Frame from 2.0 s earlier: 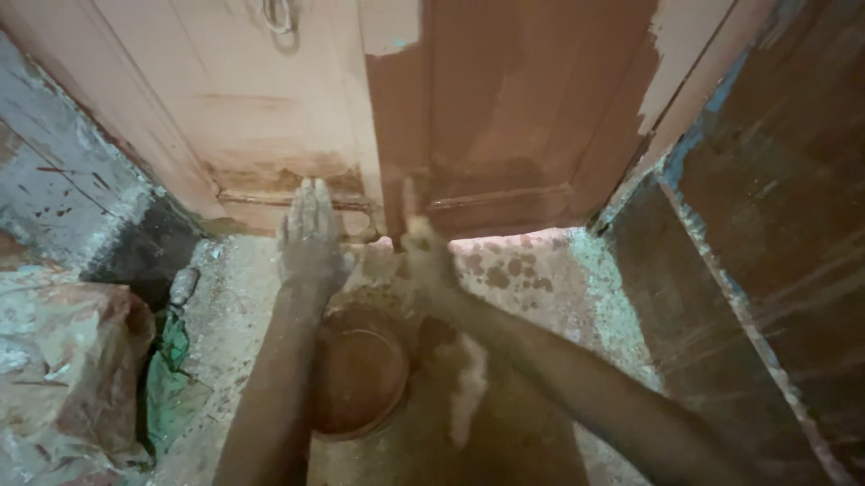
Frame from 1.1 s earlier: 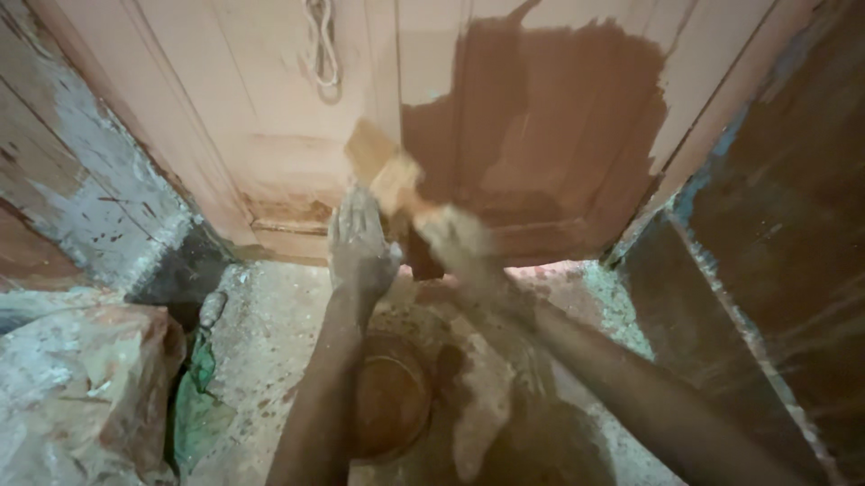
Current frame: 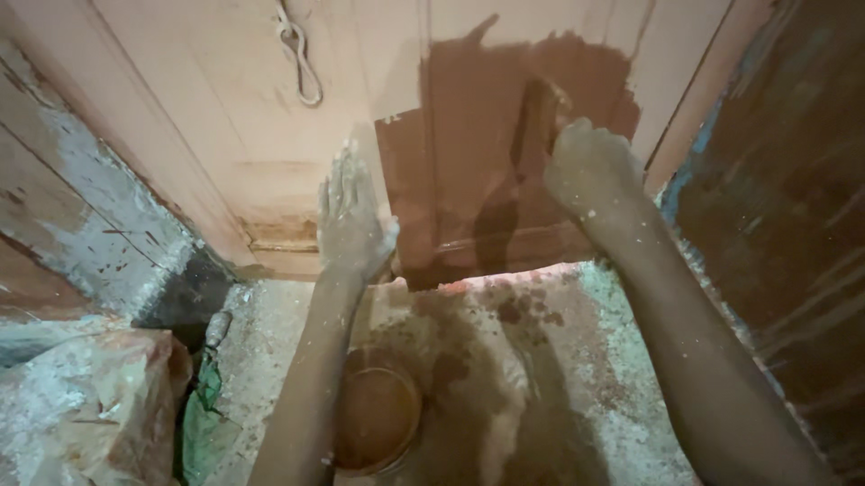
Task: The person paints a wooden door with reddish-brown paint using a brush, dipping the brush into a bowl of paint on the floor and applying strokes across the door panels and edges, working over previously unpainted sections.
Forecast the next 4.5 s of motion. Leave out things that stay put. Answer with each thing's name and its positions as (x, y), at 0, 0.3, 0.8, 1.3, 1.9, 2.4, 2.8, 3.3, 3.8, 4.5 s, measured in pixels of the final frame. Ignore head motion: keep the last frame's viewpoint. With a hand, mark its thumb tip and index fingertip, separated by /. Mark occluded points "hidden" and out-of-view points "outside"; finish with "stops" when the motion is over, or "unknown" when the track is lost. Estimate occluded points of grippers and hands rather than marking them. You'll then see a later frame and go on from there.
wooden-handled paintbrush: (551, 119) (411, 137) (403, 145) (437, 131) (529, 115) (442, 101) (419, 190) (440, 136) (399, 136) (429, 92)
left hand: (392, 225)/(356, 159) (377, 225)/(336, 152) (370, 236)/(330, 166) (373, 234)/(333, 170) (389, 223)/(342, 153) (383, 202)/(329, 133) (384, 216)/(338, 153) (400, 230)/(363, 170) (374, 237)/(337, 178) (391, 241)/(360, 178)
right hand: (550, 157)/(569, 144) (408, 182)/(413, 168) (423, 174)/(431, 181) (442, 180)/(447, 161) (542, 137)/(555, 140) (479, 144)/(477, 108) (431, 231)/(424, 198) (467, 176)/(462, 148) (418, 210)/(413, 180) (460, 178)/(452, 124)

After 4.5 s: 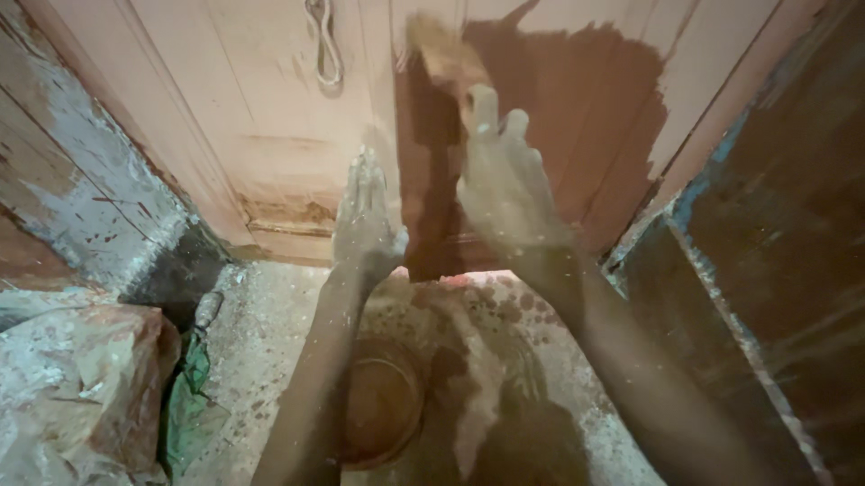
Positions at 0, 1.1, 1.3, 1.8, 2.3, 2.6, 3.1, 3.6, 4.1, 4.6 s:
wooden-handled paintbrush: (457, 73) (444, 130) (434, 225) (444, 91) (435, 261) (440, 147) (440, 202) (444, 73) (435, 223) (439, 90)
left hand: (399, 229)/(372, 161) (411, 250)/(384, 186) (410, 245)/(381, 180) (413, 227)/(381, 160) (415, 218)/(382, 153) (413, 230)/(381, 161) (409, 224)/(385, 164) (413, 226)/(389, 152) (399, 223)/(373, 158) (417, 228)/(387, 156)
right hand: (481, 167)/(478, 109) (438, 202)/(456, 152) (438, 264)/(436, 238) (444, 154)/(460, 98) (434, 282)/(427, 266) (444, 176)/(441, 176) (445, 245)/(449, 213) (444, 137)/(456, 99) (432, 215)/(425, 226) (442, 149)/(448, 123)

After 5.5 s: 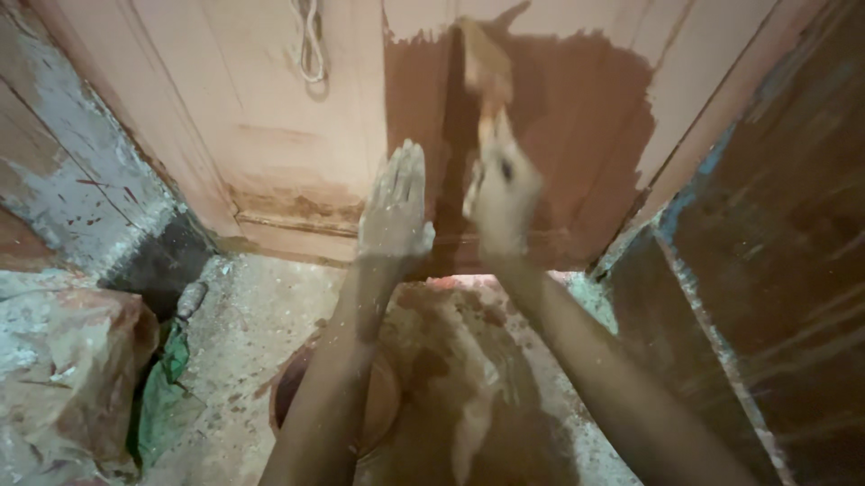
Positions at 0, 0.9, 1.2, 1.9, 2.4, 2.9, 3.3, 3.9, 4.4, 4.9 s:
wooden-handled paintbrush: (491, 78) (346, 409) (356, 396) (336, 345) (344, 358) (356, 352) (374, 323) (419, 283) (453, 253) (470, 141)
round reddish-brown paint bowl: (335, 397) (342, 399) (340, 395) (334, 353) stops
left hand: (423, 224)/(412, 152) (326, 354)/(320, 342) (325, 341)/(323, 330) (322, 297)/(316, 289) (337, 302)/(335, 298) (349, 304)/(346, 301) (344, 308)/(339, 305) (449, 269)/(446, 246) (425, 246)/(399, 172) (431, 271)/(405, 201)
right hand: (482, 147)/(489, 124) (370, 407)/(363, 405) (386, 401)/(374, 397) (349, 341)/(351, 340) (334, 366)/(331, 359) (353, 355)/(352, 353) (383, 300)/(383, 298) (436, 338)/(433, 336) (495, 290)/(493, 284) (512, 217)/(507, 192)

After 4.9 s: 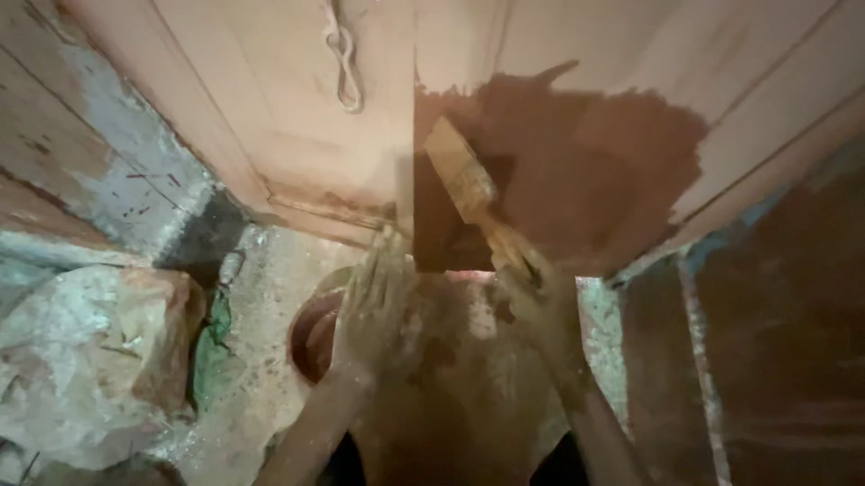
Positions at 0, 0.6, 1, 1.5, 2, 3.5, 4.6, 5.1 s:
wooden-handled paintbrush: (470, 189) (477, 167) (745, 198) (503, 181) (736, 181) (647, 269) (688, 176) (596, 269)
left hand: (421, 306)/(403, 245) (435, 251)/(413, 175) (518, 241)/(517, 157) (484, 234)/(473, 151) (510, 235)/(520, 147) (601, 274)/(613, 206) (589, 267)/(600, 201) (563, 265)/(560, 202)
right hand: (498, 269)/(500, 240) (524, 253)/(519, 209) (714, 249)/(724, 222) (521, 238)/(529, 204) (714, 231)/(721, 206) (653, 287)/(659, 268) (684, 237)/(694, 204) (593, 302)/(596, 280)

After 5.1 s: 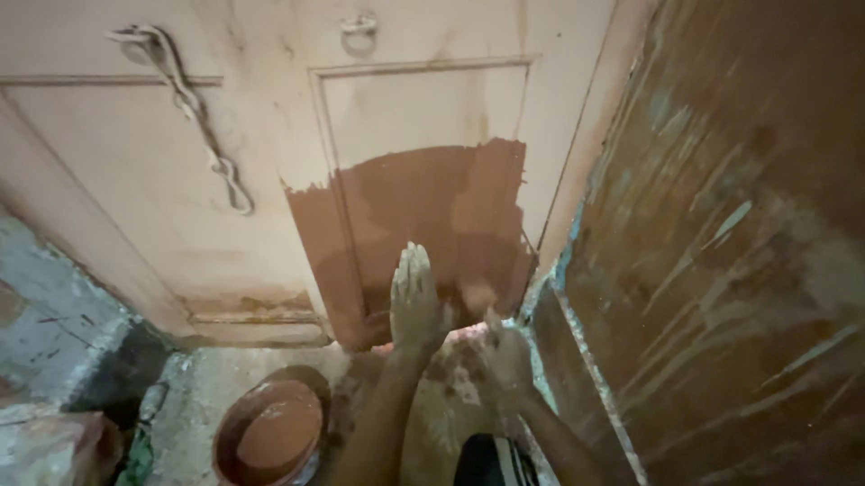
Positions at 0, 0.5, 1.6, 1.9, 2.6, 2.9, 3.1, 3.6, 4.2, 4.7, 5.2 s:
wooden-handled paintbrush: (481, 301) (445, 185) (402, 177) (403, 261) (373, 173) (380, 258) (394, 318) (370, 174) (393, 276) (383, 201) (351, 272)
left hand: (442, 300)/(419, 248) (415, 298)/(389, 245) (373, 298)/(363, 247) (357, 300)/(346, 248) (334, 303)/(315, 245) (335, 296)/(318, 241) (331, 296)/(314, 240) (343, 283)/(323, 231) (359, 282)/(331, 229) (365, 280)/(331, 230) (322, 287)/(301, 233)
right hand: (486, 329)/(485, 311) (456, 232)/(457, 202) (414, 236)/(416, 203) (411, 311)/(413, 286) (382, 232)/(387, 200) (385, 309)/(391, 299) (396, 329)/(398, 316) (382, 231)/(382, 199) (398, 306)/(400, 291) (389, 268)/(393, 246) (364, 324)/(364, 297)

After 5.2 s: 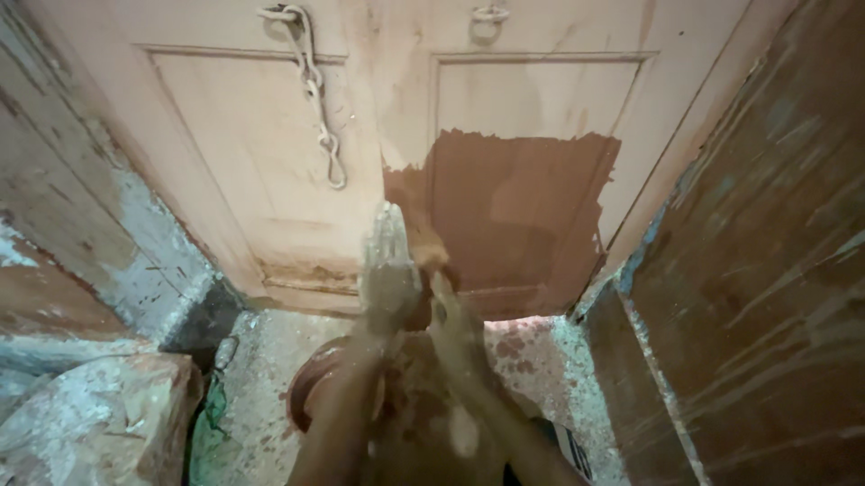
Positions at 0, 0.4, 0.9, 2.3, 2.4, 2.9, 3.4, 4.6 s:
wooden-handled paintbrush: (430, 254) (421, 165) (420, 270) (419, 197) (419, 243) (445, 140) (442, 288) (457, 209)
left hand: (407, 265)/(394, 212) (388, 260)/(375, 208) (386, 270)/(377, 234) (381, 277)/(370, 222) (386, 278)/(373, 227) (397, 270)/(384, 205) (402, 271)/(387, 204) (403, 276)/(382, 221)
right hand: (439, 304)/(440, 279) (425, 220)/(428, 188) (424, 293)/(423, 273) (424, 258)/(428, 230) (426, 291)/(427, 266) (454, 205)/(456, 173) (451, 297)/(448, 295) (469, 254)/(464, 251)

